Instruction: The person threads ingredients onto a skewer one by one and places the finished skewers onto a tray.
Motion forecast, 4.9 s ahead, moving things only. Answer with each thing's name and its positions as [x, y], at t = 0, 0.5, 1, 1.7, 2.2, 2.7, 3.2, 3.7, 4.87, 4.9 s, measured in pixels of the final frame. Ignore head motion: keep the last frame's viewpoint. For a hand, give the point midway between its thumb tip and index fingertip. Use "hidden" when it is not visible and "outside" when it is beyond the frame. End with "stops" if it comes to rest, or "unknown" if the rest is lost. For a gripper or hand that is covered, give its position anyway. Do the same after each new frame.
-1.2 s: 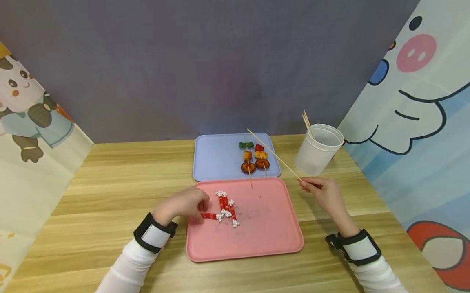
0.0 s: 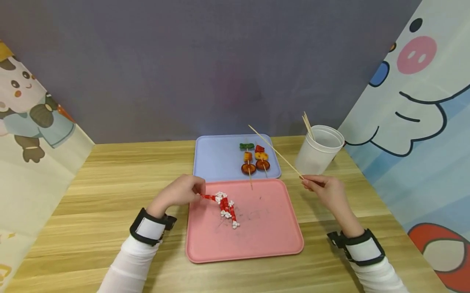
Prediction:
wooden skewer: [277, 153] [262, 155] [258, 159] [254, 160] [254, 160] [254, 163] [252, 163] stops
red and white toy meat stick: [210, 197] [219, 161] [217, 142] [215, 134] [217, 134] [217, 136] [216, 134] [216, 137] [231, 145] [231, 145]
left hand: [202, 198] [213, 167] [213, 147] [209, 138] [211, 140] [211, 140] [212, 141] [213, 143] [227, 152] [227, 152]
right hand: [306, 180] [296, 180] [294, 181] [291, 182] [291, 183] [290, 186] [287, 187] [285, 187] [283, 190] [283, 190]

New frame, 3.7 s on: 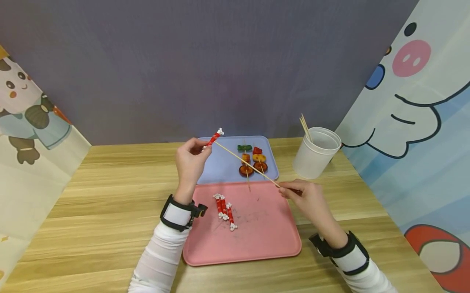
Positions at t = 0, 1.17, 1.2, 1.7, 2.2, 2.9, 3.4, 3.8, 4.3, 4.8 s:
wooden skewer: [250, 166] [248, 166] [248, 166] [249, 166] [249, 166] [251, 167] [251, 167] [252, 167] [257, 166] [270, 167]
red and white toy meat stick: [214, 138] [228, 146] [228, 146] [246, 161] [248, 162] [263, 175] [264, 175] [263, 175] [267, 176] [280, 176]
left hand: [211, 145] [225, 153] [225, 153] [242, 167] [245, 170] [258, 183] [259, 183] [260, 182] [248, 193] [236, 202]
right hand: [283, 189] [281, 192] [281, 192] [279, 194] [278, 194] [276, 196] [276, 196] [276, 196] [283, 193] [296, 193]

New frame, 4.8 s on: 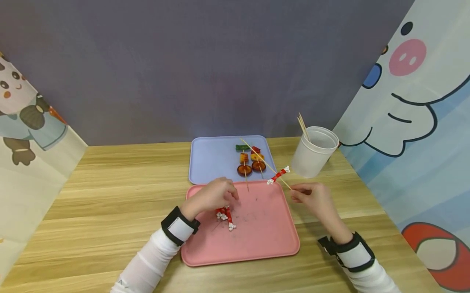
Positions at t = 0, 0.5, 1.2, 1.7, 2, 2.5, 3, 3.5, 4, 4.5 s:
wooden skewer: [268, 166] [278, 166] [279, 166] [280, 166] [279, 166] [280, 166] [278, 166] [274, 160] [266, 159] [261, 159]
red and white toy meat stick: [278, 175] [288, 174] [288, 174] [288, 174] [288, 174] [289, 174] [287, 173] [283, 170] [278, 169] [274, 169]
red and white toy meat stick: [229, 216] [229, 216] [229, 217] [229, 216] [231, 215] [234, 213] [236, 207] [229, 183] [220, 160] [215, 152]
left hand: [234, 202] [232, 207] [227, 208] [228, 209] [228, 210] [231, 213] [234, 207] [227, 183] [216, 163] [211, 154]
right hand: [294, 192] [303, 190] [304, 189] [303, 190] [303, 189] [304, 189] [302, 189] [299, 186] [295, 185] [291, 185]

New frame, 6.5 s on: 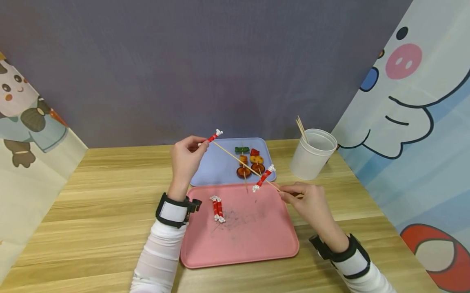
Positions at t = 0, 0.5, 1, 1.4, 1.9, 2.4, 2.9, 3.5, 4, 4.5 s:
red and white toy meat stick: [212, 138] [216, 140] [217, 141] [219, 142] [235, 149] [249, 158] [253, 161] [258, 166] stops
left hand: [208, 141] [212, 143] [214, 143] [217, 145] [232, 152] [245, 161] [251, 166] [258, 172] [257, 170] [245, 168]

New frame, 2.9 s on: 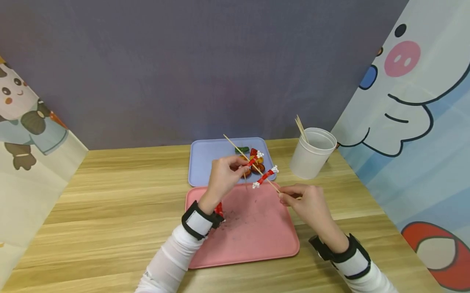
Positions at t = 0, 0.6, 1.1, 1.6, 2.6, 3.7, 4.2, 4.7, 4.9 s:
wooden skewer: [253, 165] [254, 165] [254, 164] [257, 163] [276, 164] stops
red and white toy meat stick: [266, 177] [265, 176] [265, 176] [269, 173] [286, 174] stops
red and white toy meat stick: [253, 161] [257, 166] [258, 165] [260, 164] [279, 165] stops
left hand: [251, 166] [257, 172] [257, 170] [244, 168] [224, 195] [219, 203] stops
right hand: [282, 195] [282, 194] [281, 194] [285, 192] [302, 189] stops

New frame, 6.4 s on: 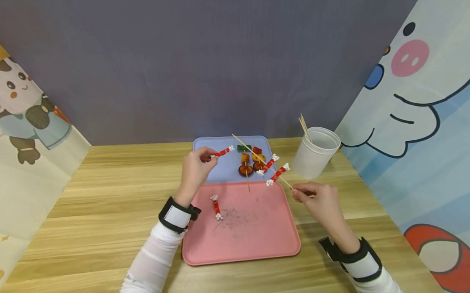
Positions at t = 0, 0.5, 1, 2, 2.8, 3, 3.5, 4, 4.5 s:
red and white toy meat stick: [222, 152] [219, 141] [223, 137] [225, 138] [226, 141] [226, 141] [226, 139] [228, 140] [236, 145]
left hand: [218, 156] [214, 145] [219, 141] [221, 142] [222, 147] [223, 146] [224, 144] [226, 145] [234, 151]

